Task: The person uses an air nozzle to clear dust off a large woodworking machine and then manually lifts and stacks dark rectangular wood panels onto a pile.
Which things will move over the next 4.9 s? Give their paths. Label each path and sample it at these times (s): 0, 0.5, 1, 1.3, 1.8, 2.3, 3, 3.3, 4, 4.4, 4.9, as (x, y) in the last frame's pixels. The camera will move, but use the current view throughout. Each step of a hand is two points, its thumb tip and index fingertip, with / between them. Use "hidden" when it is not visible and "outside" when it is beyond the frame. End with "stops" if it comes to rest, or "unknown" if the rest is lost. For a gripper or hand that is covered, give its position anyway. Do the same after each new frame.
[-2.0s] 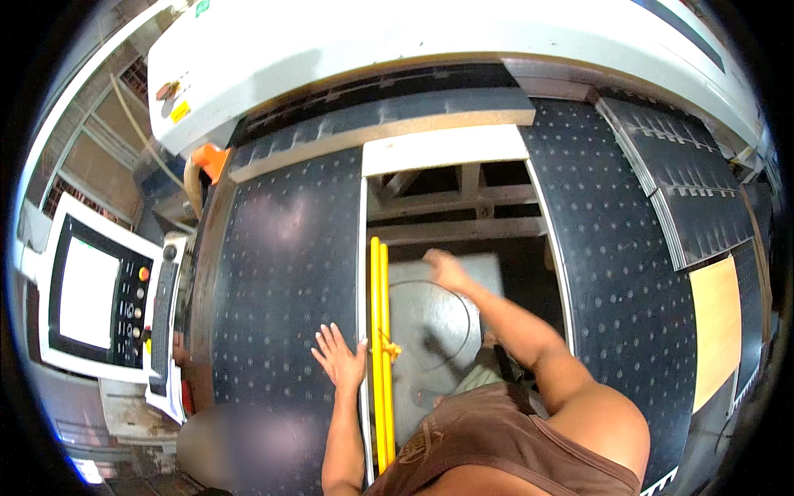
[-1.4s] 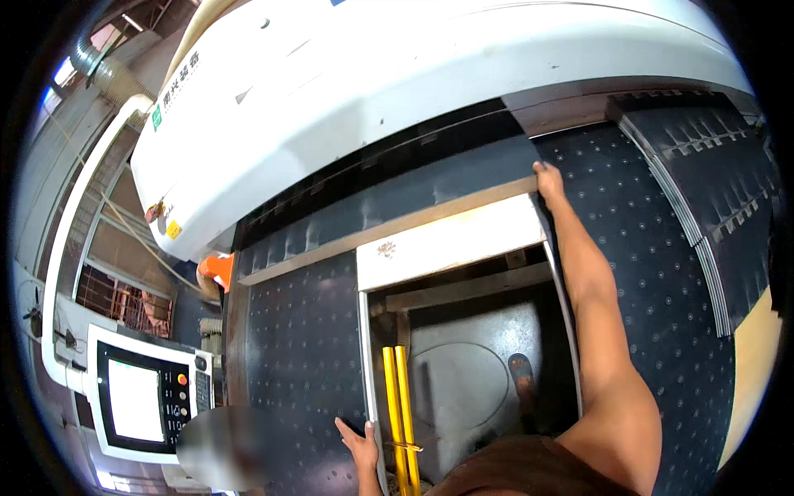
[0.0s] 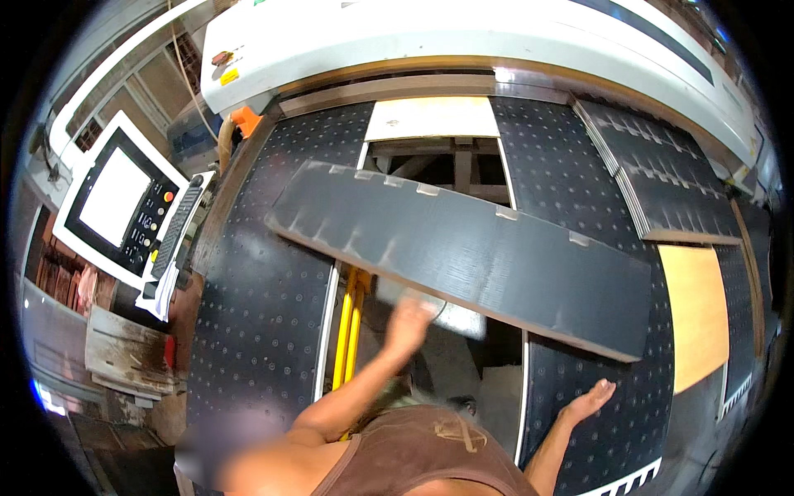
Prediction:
dark rectangular wood panel bundle: (465, 254) (546, 322) (612, 306) (651, 283) (692, 278) (705, 264) stops
yellow air nozzle with hose: (361, 284) (361, 284) (361, 284) (361, 284) (361, 284) (361, 284) (361, 284) (364, 271) (524, 226) (472, 145) (338, 210)
left hand: (430, 306)/(415, 294) (310, 377)/(312, 375) (433, 352)/(424, 342) (543, 307)/(526, 285) (628, 303)/(612, 281) (662, 296)/(643, 271) (374, 303)/(355, 314) (371, 260)/(366, 262) (427, 239)/(424, 234) (329, 397)/(291, 396) (328, 421)/(294, 414)
right hand: (605, 379)/(612, 382) (539, 364)/(564, 371) (627, 337)/(635, 344) (599, 342)/(616, 340) (625, 350)/(640, 353) (622, 349)/(639, 351) (627, 348)/(642, 350) (635, 352)/(649, 355) (518, 222)/(511, 230) (464, 142)/(464, 153) (328, 207)/(337, 216)

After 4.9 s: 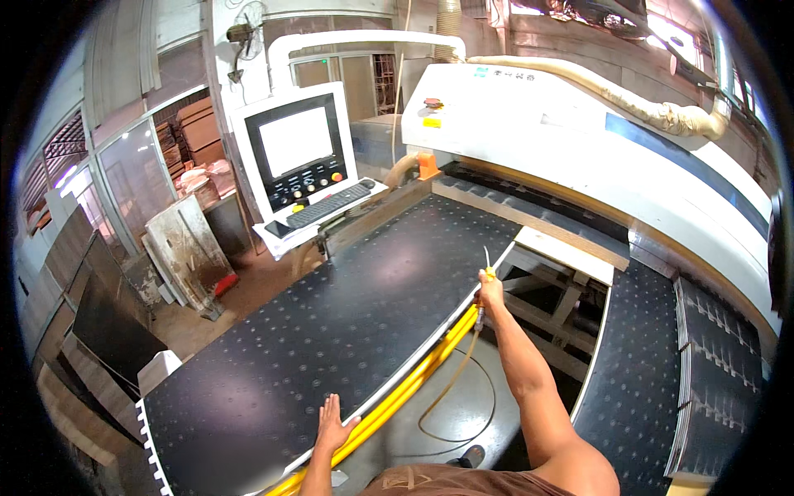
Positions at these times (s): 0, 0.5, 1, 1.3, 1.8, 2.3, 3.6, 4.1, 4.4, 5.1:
yellow air nozzle with hose: (489, 275) (390, 443) (439, 345) (471, 417) (520, 445) (523, 395) (530, 331) (647, 342) (577, 279) (572, 259)
left hand: (358, 418)/(332, 395) (261, 386)/(244, 378) (283, 397)/(266, 381) (279, 397)/(260, 380) (300, 392)/(283, 376) (351, 358)/(333, 345) stops
right hand: (478, 270)/(478, 280) (395, 451)/(396, 444) (435, 340)/(435, 356) (468, 407)/(465, 419) (517, 437)/(511, 445) (515, 393)/(510, 400) (517, 335)/(515, 350) (644, 336)/(636, 344) (570, 277)/(566, 289) (564, 258)/(562, 269)

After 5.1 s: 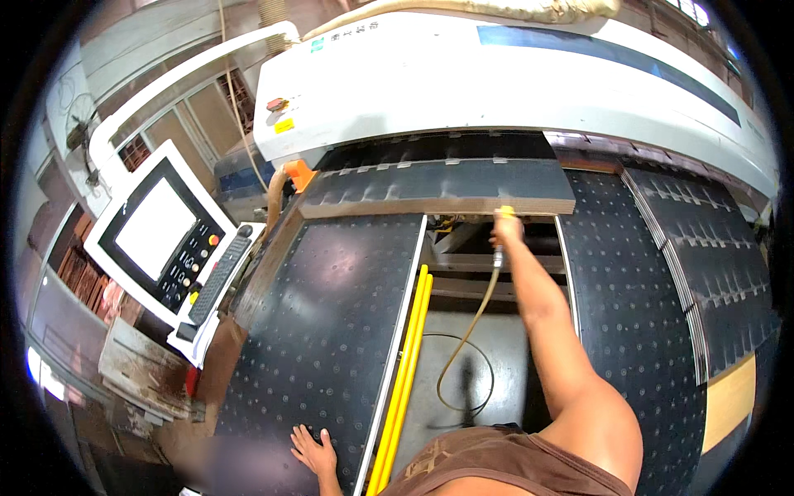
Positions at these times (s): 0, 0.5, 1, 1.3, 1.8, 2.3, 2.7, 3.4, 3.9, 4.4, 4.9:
dark rectangular wood panel bundle: (434, 188) (434, 188) (440, 233) (439, 237) (481, 358) (514, 460) (581, 468) hidden hidden (739, 406) hidden
yellow air nozzle with hose: (505, 215) (427, 353) (412, 377) stops
right hand: (495, 211)/(497, 223) (421, 357)/(423, 358) (478, 240)/(481, 259) (469, 249)/(467, 258) (506, 387)/(501, 388) outside outside (635, 489)/(645, 490) (700, 455)/(709, 450) (713, 420)/(710, 421) (577, 487)/(595, 478)

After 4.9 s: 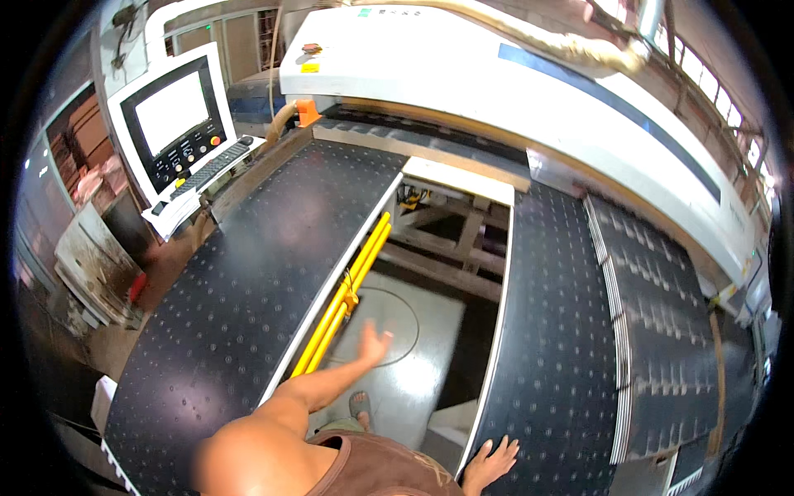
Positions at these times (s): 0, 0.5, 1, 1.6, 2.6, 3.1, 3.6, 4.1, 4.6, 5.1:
dark rectangular wood panel bundle: (422, 143) (422, 143) (422, 143) (422, 143) (422, 143) (422, 143) (422, 143) (432, 204) (443, 284) (495, 332)
yellow air nozzle with hose: (351, 298) (356, 306) (401, 262) (567, 256) (456, 161) (466, 262) (360, 301) stops
left hand: (391, 334)/(369, 318) (389, 302)/(386, 310) (315, 272)/(298, 259) (316, 284)/(297, 269) (321, 278)/(301, 265) (320, 284)/(304, 270) (314, 291)/(298, 276) (304, 260)/(284, 252) (340, 246)/(323, 244) (456, 270)/(458, 275)
right hand: (491, 441)/(510, 440) (411, 352)/(425, 343) (396, 271)/(397, 282) (567, 258)/(557, 267) (452, 167)/(456, 177) (460, 273)/(462, 279) (404, 255)/(397, 256) (461, 219)/(456, 233) (477, 354)/(467, 357) (466, 441)/(459, 429)

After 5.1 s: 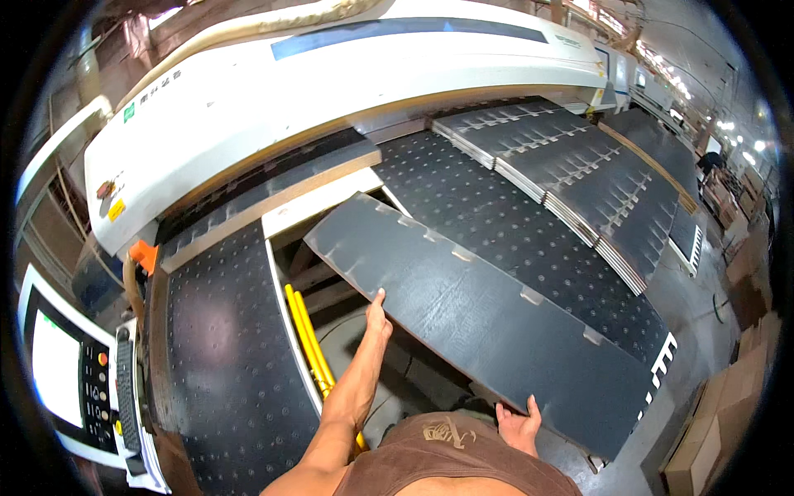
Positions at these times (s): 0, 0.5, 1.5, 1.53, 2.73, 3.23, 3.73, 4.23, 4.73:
dark rectangular wood panel bundle: (478, 316) (545, 310) (529, 233) stops
yellow air nozzle with hose: (339, 390) (339, 390) (339, 390) (339, 390) (323, 320) (367, 458) (466, 395) (408, 353) (335, 292)
left hand: (382, 289)/(385, 289) (446, 273)/(444, 278) (456, 304)/(426, 290) (438, 316)/(409, 302) (320, 465)/(296, 476) outside outside outside (321, 478)/(298, 491)
right hand: (534, 397)/(517, 394) (573, 403)/(538, 414) (545, 361)/(540, 357) (537, 358)/(531, 355) (328, 323)/(323, 325) (366, 442)/(376, 428) (459, 389)/(462, 388) (433, 394)/(443, 392) (334, 304)/(346, 305)

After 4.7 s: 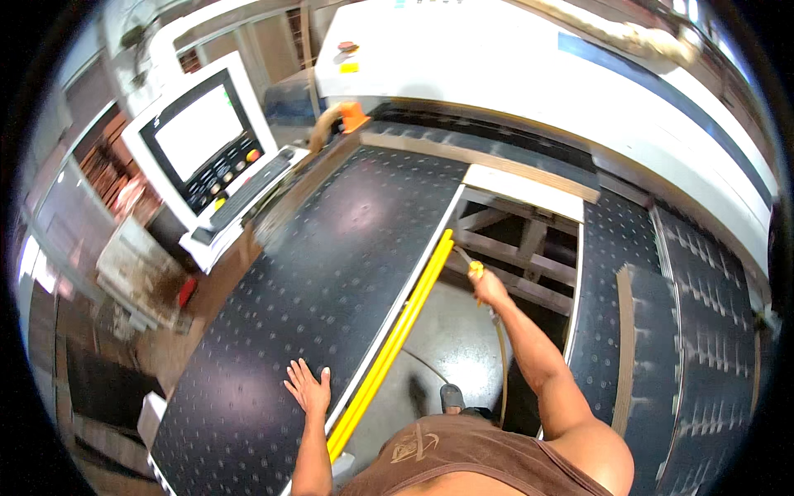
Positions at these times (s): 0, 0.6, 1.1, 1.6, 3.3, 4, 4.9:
dark rectangular wood panel bundle: (484, 151) (484, 151) (484, 151) (484, 151) (473, 163) (432, 242) (337, 249)
yellow air nozzle with hose: (475, 269) (590, 232) (411, 187) (605, 250) (404, 331) stops
left hand: (319, 375)/(293, 366) (336, 355)/(311, 346) (331, 359)/(303, 348) (331, 363)/(306, 349) (381, 293)/(353, 287) (408, 349)/(387, 335) (277, 386)/(258, 389)
right hand: (464, 276)/(472, 285) (597, 235)/(597, 246) (415, 192)/(427, 195) (589, 241)/(587, 252) (602, 218)/(604, 216) (536, 323)/(535, 322) (394, 248)/(407, 244)

